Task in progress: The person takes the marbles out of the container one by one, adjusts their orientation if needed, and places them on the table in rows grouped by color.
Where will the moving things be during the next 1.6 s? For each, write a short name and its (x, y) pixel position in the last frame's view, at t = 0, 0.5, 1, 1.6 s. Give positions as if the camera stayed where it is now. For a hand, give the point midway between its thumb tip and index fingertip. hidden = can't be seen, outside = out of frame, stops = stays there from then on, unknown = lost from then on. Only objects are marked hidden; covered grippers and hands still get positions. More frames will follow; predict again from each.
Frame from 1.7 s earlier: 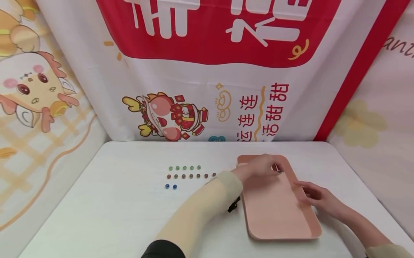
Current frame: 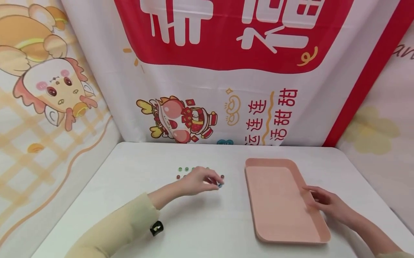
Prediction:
blue glass marble: (220, 185) (196, 173) (191, 180) (190, 186)
left hand: (219, 185) (195, 175) (190, 181) (189, 186)

